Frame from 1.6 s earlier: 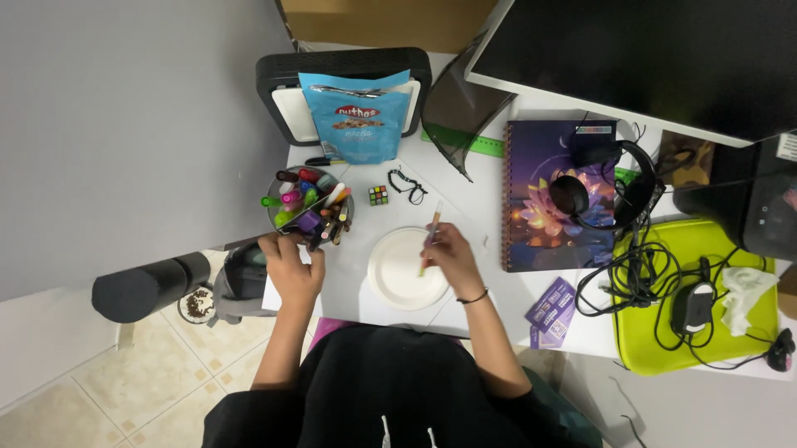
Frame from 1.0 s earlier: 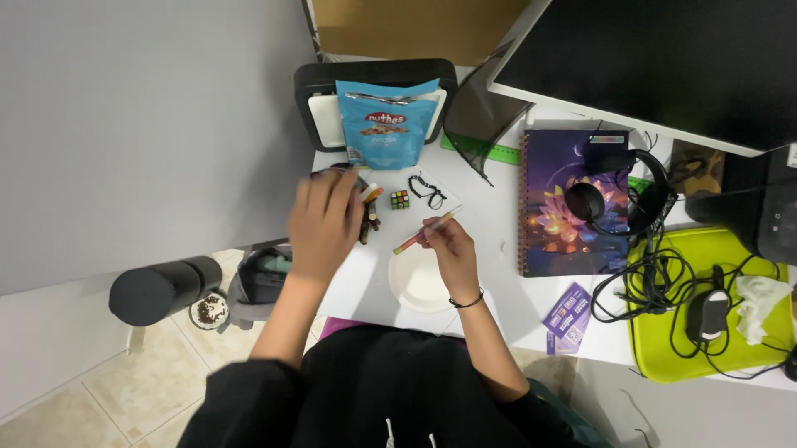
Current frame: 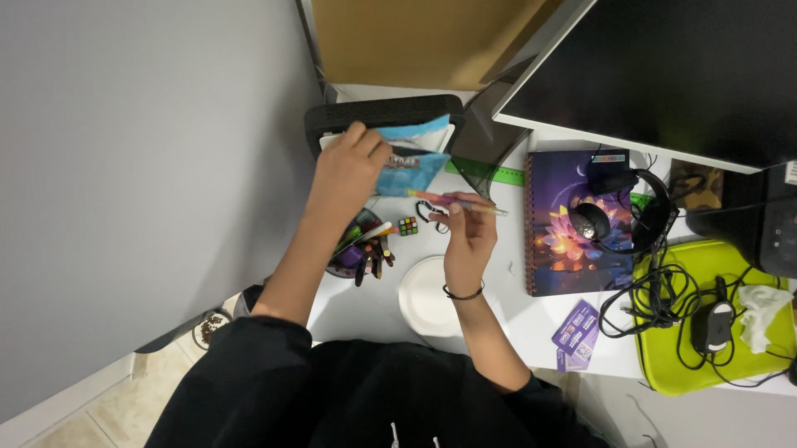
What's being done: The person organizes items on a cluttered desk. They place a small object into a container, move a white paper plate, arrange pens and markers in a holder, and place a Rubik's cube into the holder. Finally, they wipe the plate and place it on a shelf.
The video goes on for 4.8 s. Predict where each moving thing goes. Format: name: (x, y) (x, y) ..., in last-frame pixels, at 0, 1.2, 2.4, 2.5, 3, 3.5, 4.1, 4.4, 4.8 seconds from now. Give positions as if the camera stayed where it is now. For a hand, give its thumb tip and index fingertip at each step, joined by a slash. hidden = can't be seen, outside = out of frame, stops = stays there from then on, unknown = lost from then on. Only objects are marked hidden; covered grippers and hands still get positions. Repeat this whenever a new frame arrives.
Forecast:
blue snack pouch: (406, 159) (421, 177) (513, 238) (520, 244) (526, 219) (515, 211) stops
pink and orange pen: (453, 202) (430, 192) hidden hidden hidden hidden hidden hidden hidden
yellow pen with black cap: (415, 218) (415, 218) (415, 218) (415, 218) (415, 218) (406, 219) (475, 307) (466, 313) (445, 271)
left hand: (381, 150)/(381, 157) (397, 193)/(404, 194) (423, 238)/(436, 223) (434, 272)/(440, 270) (428, 246)/(423, 217) (428, 235)/(421, 215) (442, 252)/(442, 246) (441, 254)/(451, 256) (428, 250)/(437, 259)
right hand: (458, 204)/(460, 197) (443, 193)/(450, 176) (526, 256)/(546, 235) (530, 266)/(550, 246) (534, 242)/(560, 239) (495, 242)/(529, 227) (449, 251)/(437, 261) (447, 253)/(439, 290) (421, 277)/(413, 301)

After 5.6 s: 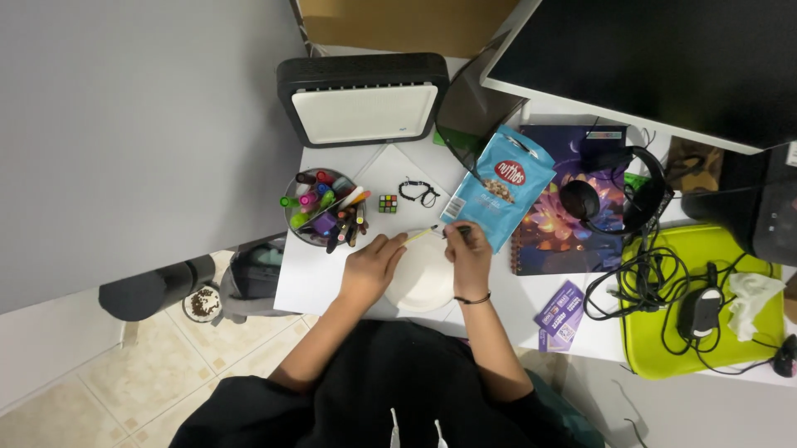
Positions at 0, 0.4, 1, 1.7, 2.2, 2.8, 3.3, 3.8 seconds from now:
yellow pen with black cap: (415, 236) (412, 239) (405, 242) (388, 247) (393, 253) (338, 239) (322, 236) hidden
left hand: (403, 249)/(404, 239) (395, 255)/(400, 241) (395, 252)/(397, 240) (384, 258)/(385, 250) (372, 265)/(374, 257) (357, 261)/(362, 253) (352, 256)/(352, 254) (344, 253)/(322, 247)
right hand: (449, 225)/(452, 226) (439, 226)/(441, 219) (419, 229)/(419, 225) (398, 242)/(400, 226) (416, 243)/(447, 235) (373, 241)/(370, 225) (351, 242)/(355, 229) (345, 228)/(377, 181)

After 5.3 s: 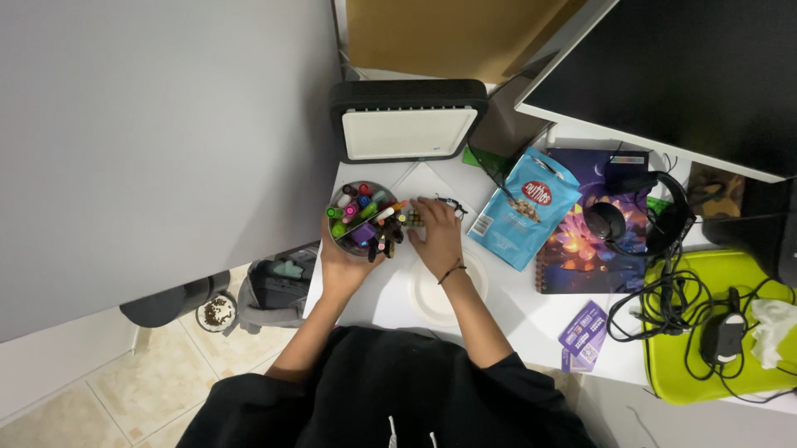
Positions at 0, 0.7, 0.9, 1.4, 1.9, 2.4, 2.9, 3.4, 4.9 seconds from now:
round mesh holder with pens: (364, 219) (375, 207) stops
small Rubik's cube: (412, 218) (422, 233) (426, 248) (427, 265) (430, 259) (439, 260) (436, 261) (428, 258) (412, 276)
left hand: (388, 250)/(333, 208) (391, 245)/(335, 193) (369, 253)/(339, 236) (420, 264)/(420, 259) (429, 264)/(428, 251) (438, 269)/(434, 252) (434, 274)/(433, 249) (422, 260)/(421, 252) (419, 292)/(415, 266)
right hand: (409, 234)/(410, 203) (411, 244)/(430, 223) (415, 260)/(433, 240) (420, 278)/(433, 256) (434, 263)/(440, 243) (450, 253)/(439, 244) (443, 253)/(437, 253) (429, 275)/(435, 242) (417, 277)/(415, 264)

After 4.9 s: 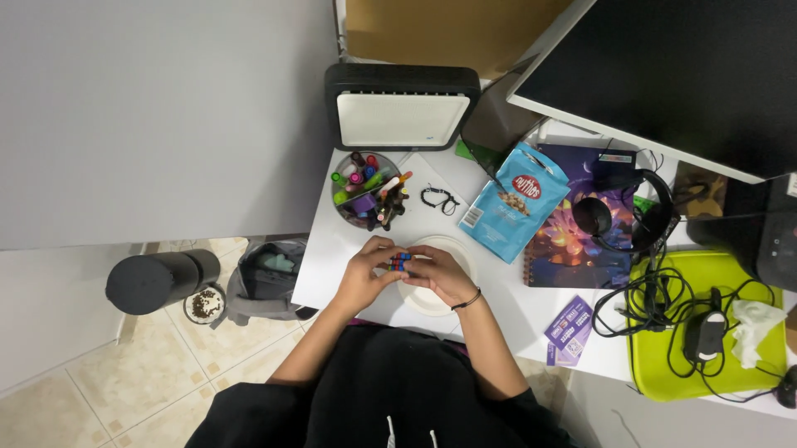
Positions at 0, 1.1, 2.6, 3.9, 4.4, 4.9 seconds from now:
round mesh holder with pens: (367, 190) (367, 190) (367, 190) (360, 188) (353, 182) (373, 166)
small Rubik's cube: (401, 261) (323, 186) (353, 144) (371, 160) stops
white paper plate: (437, 275) (437, 275) (437, 275) (438, 273) (455, 289) (462, 298)
white sheet of paper: (430, 253) (430, 253) (430, 253) (429, 248) (423, 264) (429, 280)
black beaded cord bracelet: (440, 199) (440, 199) (440, 199) (440, 199) (424, 218) (413, 236)
left hand: (407, 275)/(404, 250) (352, 213)/(338, 194) (363, 180)/(361, 158) (387, 221)/(328, 168) (389, 204)/(340, 162) (399, 194)/(339, 149)
right hand: (406, 263)/(404, 251) (393, 229)/(378, 230) (401, 228)/(397, 226) (396, 248)/(402, 219) (403, 287)/(397, 254) (405, 297)/(393, 276)

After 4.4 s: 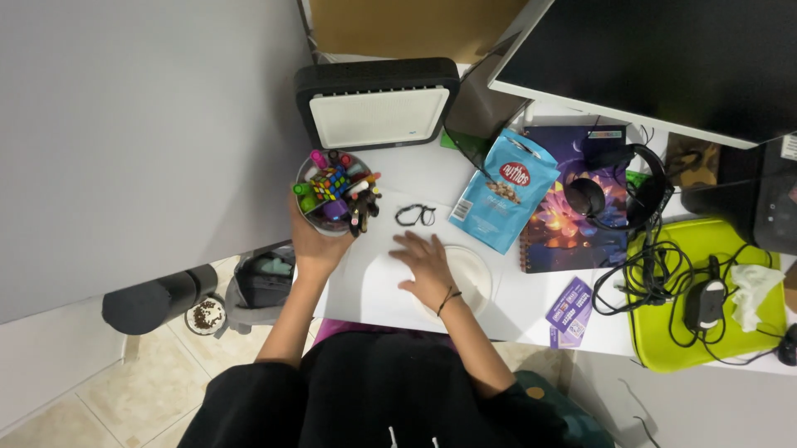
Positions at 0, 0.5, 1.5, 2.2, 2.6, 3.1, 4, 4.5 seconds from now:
round mesh holder with pens: (335, 192) (354, 172) stops
white paper plate: (452, 284) (461, 293) (456, 294) (412, 272) (407, 255) (410, 246) (412, 253) (409, 265)
white sheet of paper: (417, 263) (425, 278) stops
black beaded cord bracelet: (415, 215) (405, 235) (401, 236) (401, 236) hidden hidden hidden hidden
left hand: (375, 211)/(319, 173) (385, 198)/(317, 157) (354, 221)/(303, 189) (406, 266)/(403, 249) (390, 241)/(394, 244) (391, 235)/(394, 232) (394, 238)/(396, 233) (388, 248)/(384, 239)
right hand: (400, 287)/(390, 254) (403, 296)/(388, 277) (466, 273)/(485, 267) (435, 257)/(446, 245) (422, 261)/(419, 251) (381, 293)/(386, 268) (383, 286)/(389, 258) (420, 287)/(431, 303)

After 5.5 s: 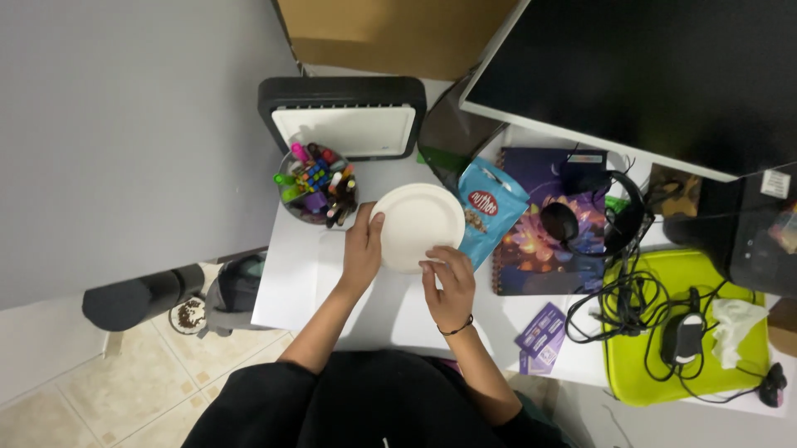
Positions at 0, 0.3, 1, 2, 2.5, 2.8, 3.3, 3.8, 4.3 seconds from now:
white paper plate: (418, 227) (419, 222) (418, 225) (416, 249) (419, 251) (413, 244) (418, 257) (405, 248) (395, 252)
left hand: (378, 210)/(387, 205) (378, 204)/(386, 197) (376, 207)/(386, 202) (380, 225)/(390, 221) (384, 229)/(395, 224) (374, 222)/(384, 216) (386, 231)/(396, 228) (367, 226)/(378, 221) (358, 230)/(369, 225)
right hand: (427, 263)/(421, 265) (399, 245)/(408, 213) (410, 261)/(409, 259) (397, 281)/(417, 248) (386, 280)/(400, 245) (375, 300)/(378, 271) (376, 291)/(386, 253) (391, 289)/(406, 304) (394, 292)/(395, 289)

